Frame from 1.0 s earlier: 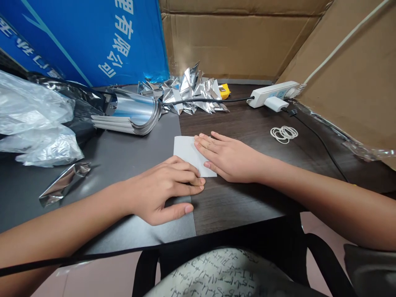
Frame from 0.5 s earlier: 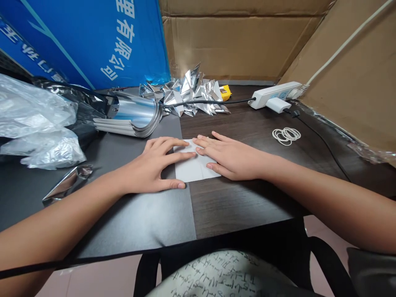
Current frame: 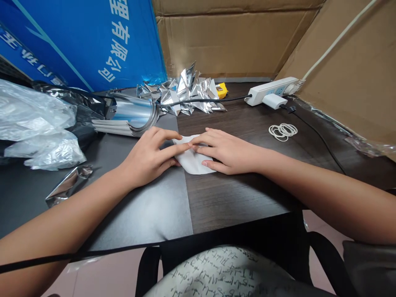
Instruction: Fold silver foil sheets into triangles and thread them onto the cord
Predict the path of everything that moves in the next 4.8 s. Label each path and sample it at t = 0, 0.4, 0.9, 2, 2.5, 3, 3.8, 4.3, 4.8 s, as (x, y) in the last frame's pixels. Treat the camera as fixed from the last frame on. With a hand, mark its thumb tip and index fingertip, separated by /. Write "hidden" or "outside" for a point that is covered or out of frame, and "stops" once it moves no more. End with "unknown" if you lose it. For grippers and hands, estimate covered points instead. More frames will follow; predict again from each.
left hand: (179, 158)/(190, 148) (182, 156)/(193, 154) (180, 155)/(187, 156) (183, 167)/(195, 160) (182, 172)/(194, 167) (187, 193)/(202, 172) (187, 193)/(202, 174) (187, 194)/(199, 174) (187, 196)/(193, 179)
right hand: (203, 164)/(192, 152) (201, 165)/(193, 156) (200, 167)/(185, 164) (201, 168)/(198, 164) (203, 166)/(202, 167) (204, 167)/(202, 169) (206, 167)/(204, 170) (204, 168)/(200, 166) (201, 173)/(200, 166)

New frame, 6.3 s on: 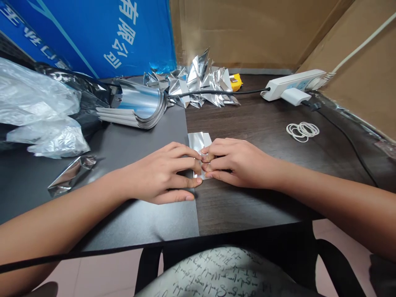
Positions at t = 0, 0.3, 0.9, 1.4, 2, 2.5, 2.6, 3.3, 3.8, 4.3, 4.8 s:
silver foil sheet with white backing: (201, 156) (201, 156) (200, 156) (200, 157) (206, 154) (209, 154) (210, 154) (217, 161) (217, 165) stops
left hand: (194, 198)/(201, 187) (192, 177)/(195, 176) (185, 145)/(187, 138) (191, 182)/(196, 177) (195, 172)/(202, 168) (199, 153)/(195, 145) (198, 150)/(194, 143) (206, 146)/(203, 148) (203, 152)/(206, 152) (201, 154)/(209, 155) (199, 155)/(211, 159)
right hand: (206, 174)/(206, 175) (206, 173)/(208, 175) (206, 173)/(207, 176) (206, 174)/(206, 175) (209, 170)/(207, 171) (220, 150)/(222, 152) (222, 151)/(224, 152) (221, 158)/(218, 156) (217, 158)/(213, 156) (218, 158)/(209, 155) (219, 160)/(209, 155)

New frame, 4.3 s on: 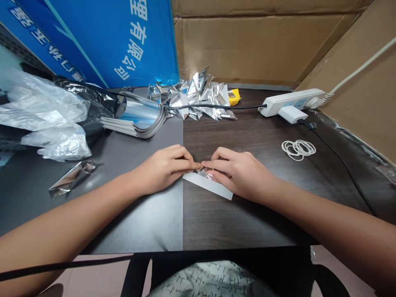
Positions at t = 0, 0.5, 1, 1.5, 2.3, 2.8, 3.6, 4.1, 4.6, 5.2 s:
silver foil sheet with white backing: (207, 180) (207, 181) (207, 181) (207, 182) (207, 181) (206, 181) (209, 182) (208, 189) (204, 191) (207, 201)
left hand: (192, 167)/(201, 169) (190, 168)/(202, 173) (190, 169)/(196, 172) (190, 169)/(196, 172) (187, 168)/(190, 175) (184, 169)/(188, 177) (189, 180)/(196, 170) (185, 181)/(191, 171) (188, 173)/(194, 159) (205, 271)/(203, 232)
right hand: (210, 171)/(202, 167) (210, 173)/(202, 168) (211, 173)/(201, 169) (212, 175)/(199, 170) (213, 173)/(202, 170) (214, 174)/(203, 171) (212, 178)/(203, 176) (211, 186)/(207, 181) (210, 189)/(205, 183) (215, 197)/(217, 201)

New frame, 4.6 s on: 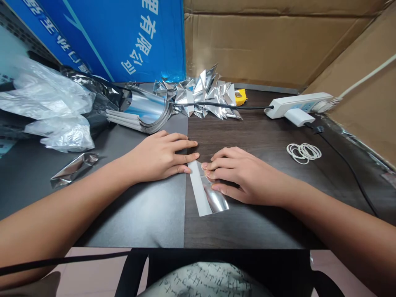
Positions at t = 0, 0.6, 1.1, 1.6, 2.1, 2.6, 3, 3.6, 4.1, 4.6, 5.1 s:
silver foil sheet with white backing: (207, 189) (209, 199) (212, 182) (205, 181) (204, 178) (202, 178) stops
left hand: (192, 170)/(197, 157) (206, 270)/(205, 230) (204, 207)/(194, 207) (202, 198)/(193, 196) (197, 188)/(187, 190) (195, 183)/(186, 187) (194, 182)/(184, 187) (194, 180)/(182, 186) (194, 180)/(182, 187) (194, 180)/(180, 187) (182, 185)/(170, 187)
right hand: (213, 187)/(208, 181) (219, 196)/(219, 199) (219, 186)/(226, 188) (210, 201)/(211, 199) (205, 193)/(211, 198) (205, 188)/(213, 196) (205, 187)/(216, 197) (205, 186)/(216, 196) (206, 186)/(217, 196) (205, 187)/(209, 194) (204, 188)/(208, 195)

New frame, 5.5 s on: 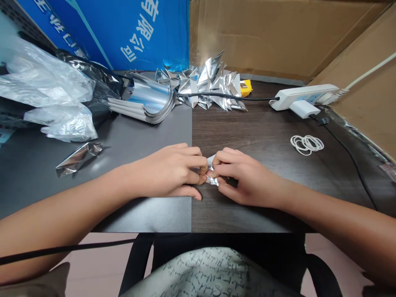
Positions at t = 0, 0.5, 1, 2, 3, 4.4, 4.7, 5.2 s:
silver foil sheet with white backing: (211, 170) (214, 167) (213, 167) (210, 167) (215, 188) (214, 175) stops
left hand: (203, 197)/(199, 188) (205, 194)/(202, 189) (203, 194)/(202, 189) (192, 187)/(187, 186) (208, 221)/(211, 199) (217, 197)/(212, 198) (214, 194)/(211, 197) (214, 195)/(212, 198)
right hand: (216, 179)/(213, 185) (230, 178)/(212, 190) (232, 180)/(215, 193) (226, 181)/(213, 192) (222, 191)/(224, 193) (230, 205)/(226, 207) (231, 206)/(225, 210) (232, 209)/(225, 210)

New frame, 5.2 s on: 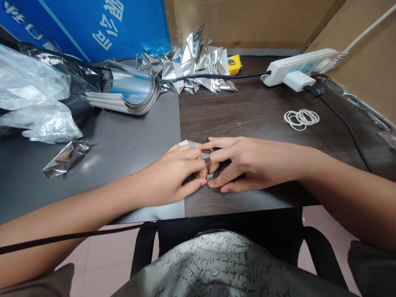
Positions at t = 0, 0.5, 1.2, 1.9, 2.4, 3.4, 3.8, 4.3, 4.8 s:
silver foil sheet with white backing: (205, 161) (204, 161) (203, 161) (198, 165) (198, 165) (200, 166) stops
left hand: (204, 180)/(202, 184) (202, 179)/(200, 183) (202, 178)/(200, 179) (193, 152)/(192, 156) (194, 171)/(188, 174) (199, 172)/(205, 156) (199, 173)/(203, 157) stops
right hand: (221, 192)/(215, 194) (221, 193)/(211, 192) (217, 191)/(212, 191) (219, 194)/(216, 190) (218, 156)/(215, 154) (216, 159)/(214, 154) (216, 156)/(220, 158) (218, 156)/(212, 156) (217, 209)/(206, 185)

